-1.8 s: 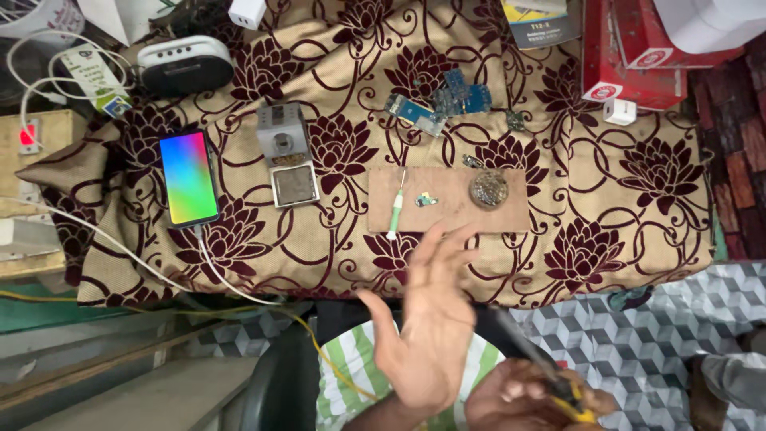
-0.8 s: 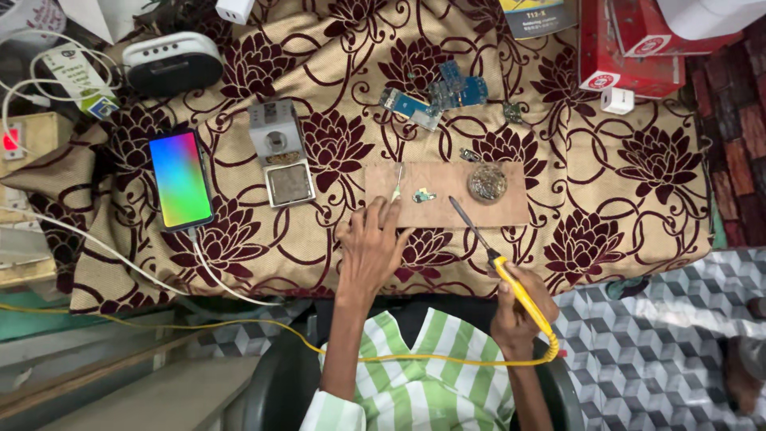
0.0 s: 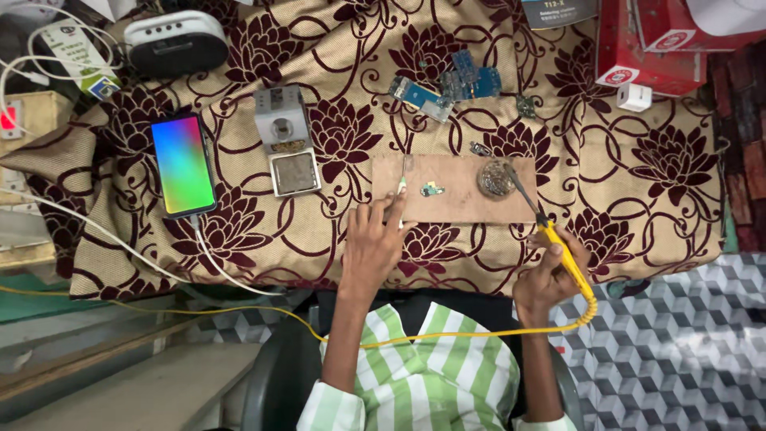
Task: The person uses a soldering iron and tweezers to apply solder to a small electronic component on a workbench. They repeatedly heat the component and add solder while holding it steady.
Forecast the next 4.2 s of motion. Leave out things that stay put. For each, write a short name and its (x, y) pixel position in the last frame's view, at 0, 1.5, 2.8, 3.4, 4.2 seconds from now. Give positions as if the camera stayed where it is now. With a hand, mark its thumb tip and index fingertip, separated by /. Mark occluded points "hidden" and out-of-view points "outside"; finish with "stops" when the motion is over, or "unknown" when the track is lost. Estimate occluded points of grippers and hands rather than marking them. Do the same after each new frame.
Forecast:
left hand: (413, 225)/(403, 191) (413, 238)/(396, 197) (233, 280)/(223, 292) (227, 285)/(216, 296) (289, 408)/(300, 380)
right hand: (559, 243)/(560, 232) (557, 237)/(552, 236) (571, 245)/(561, 243) (581, 250)/(573, 240) (564, 249)/(556, 239)

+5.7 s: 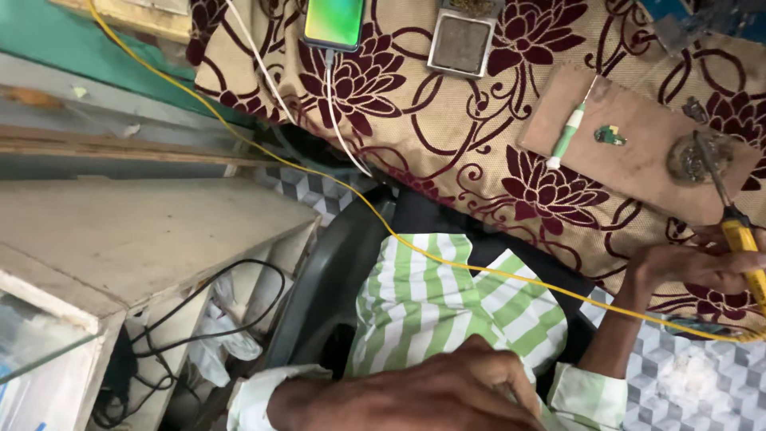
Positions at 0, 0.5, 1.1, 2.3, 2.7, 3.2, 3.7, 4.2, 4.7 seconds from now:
yellow soldering iron: (737, 232) (736, 240) (715, 237) outside outside outside outside (765, 245) outside
left hand: outside (298, 229)/(281, 188) (333, 178)/(326, 160) (556, 238)/(558, 220) (577, 218)/(596, 210) (562, 231)/(588, 226) (571, 234)/(596, 223) (585, 208)/(595, 207) (616, 192)/(622, 155)
right hand: (755, 268)/(724, 253) outside/(743, 251) (751, 263)/(729, 245) outside outside outside outside outside outside

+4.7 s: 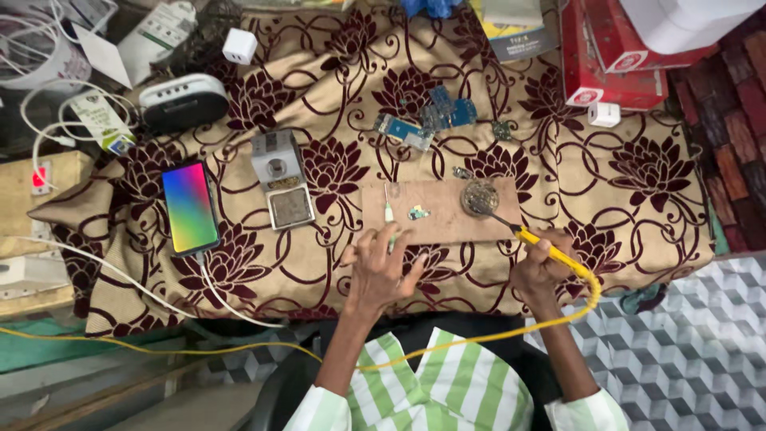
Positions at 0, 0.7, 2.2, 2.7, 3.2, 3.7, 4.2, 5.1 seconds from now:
yellow soldering iron: (528, 237) (532, 234) (524, 230) (529, 229) (527, 230) (536, 229) (538, 228) (562, 233)
left hand: (423, 254)/(408, 231) (412, 238)/(402, 213) (393, 251)/(377, 187) (392, 251)/(376, 187) (388, 252)/(373, 186) (390, 253)/(375, 186) (388, 252)/(373, 185) (393, 256)/(365, 206)
right hand: (543, 236)/(539, 233) (544, 235)/(540, 232) (539, 230)/(534, 229) (545, 228)/(537, 227) (546, 227)/(538, 227) (559, 228)/(545, 228) (563, 225)/(547, 227) (588, 235)/(572, 232)

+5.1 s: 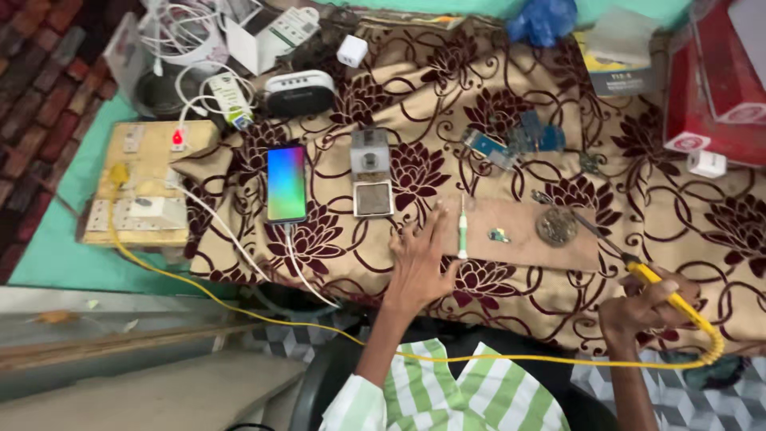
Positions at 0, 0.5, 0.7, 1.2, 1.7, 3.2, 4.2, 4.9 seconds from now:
yellow soldering iron: (643, 272) (637, 268) (658, 272) (621, 331) (612, 388) (598, 387) outside outside
left hand: (459, 261)/(442, 208) (397, 265)/(396, 250) (372, 274)/(369, 283) (534, 332)/(533, 311) (618, 400)/(615, 368) (591, 387)/(572, 357) (399, 267)/(480, 218) (377, 262)/(454, 192)
right hand: (675, 277)/(654, 273) (671, 280)/(651, 274) (687, 296)/(665, 281) (662, 352)/(614, 331) outside/(629, 398) (625, 416)/(596, 383) outside outside

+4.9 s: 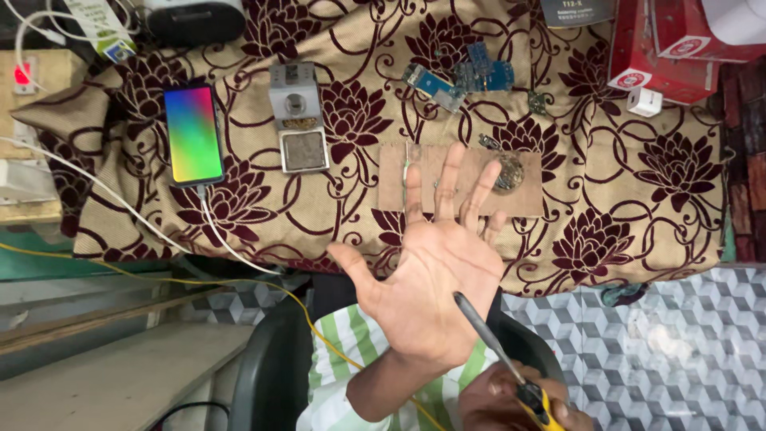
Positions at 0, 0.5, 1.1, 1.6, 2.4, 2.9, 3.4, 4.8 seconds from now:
yellow soldering iron: (537, 407) (589, 257) (560, 223) (555, 223) (546, 218) (545, 221) stops
left hand: (324, 242)/(418, 148) (408, 215)/(390, 184) (403, 222)/(418, 188) (408, 218)/(419, 187) (406, 216)/(419, 185) (404, 216)/(417, 188) (404, 218)/(415, 187) (415, 214)/(412, 193)
right hand: (570, 408)/(526, 393) (628, 288)/(609, 265) (582, 234)/(571, 225) (575, 230)/(565, 222) (560, 228)/(557, 221) (559, 231)/(557, 222) (558, 230)/(554, 223) (580, 226)/(550, 228)

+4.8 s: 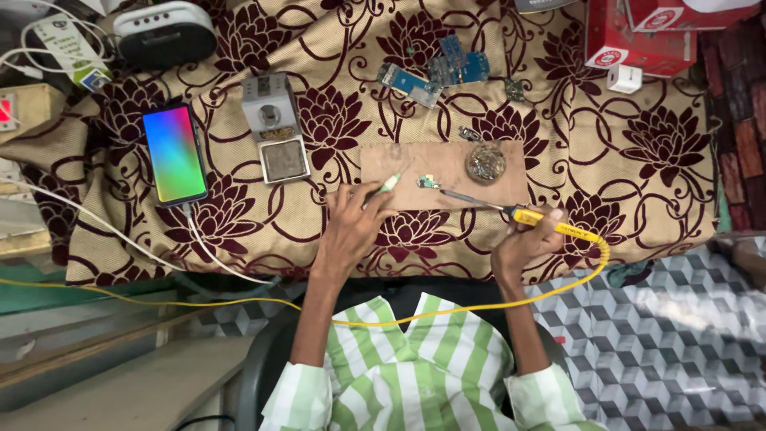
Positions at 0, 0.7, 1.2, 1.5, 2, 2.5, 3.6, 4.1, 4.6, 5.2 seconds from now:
yellow soldering iron: (524, 215) (535, 207) stops
green and white precision screwdriver: (388, 186) (401, 199) (395, 192) (426, 191) (409, 190) (397, 194) (384, 185) (375, 197) (401, 201) (408, 192)
small green circuit board: (429, 182) (433, 198) (440, 180) (441, 180) (439, 182) (420, 182) (422, 181) (426, 188) (425, 191) (419, 180)
left hand: (394, 216)/(389, 194) (394, 206)/(387, 199) (381, 199)/(390, 193) (417, 200)/(423, 190) (400, 200)/(402, 191) (385, 212)/(395, 195) (381, 189)/(369, 177) (371, 201)/(357, 190) (399, 205)/(387, 193) (401, 201)/(391, 191)
right hand: (561, 214)/(532, 218) (573, 216)/(540, 207) (572, 218)/(543, 209) (575, 218)/(547, 207) (576, 219)/(546, 206) (577, 219)/(548, 209) (575, 218)/(546, 211) (572, 221)/(543, 210) stops

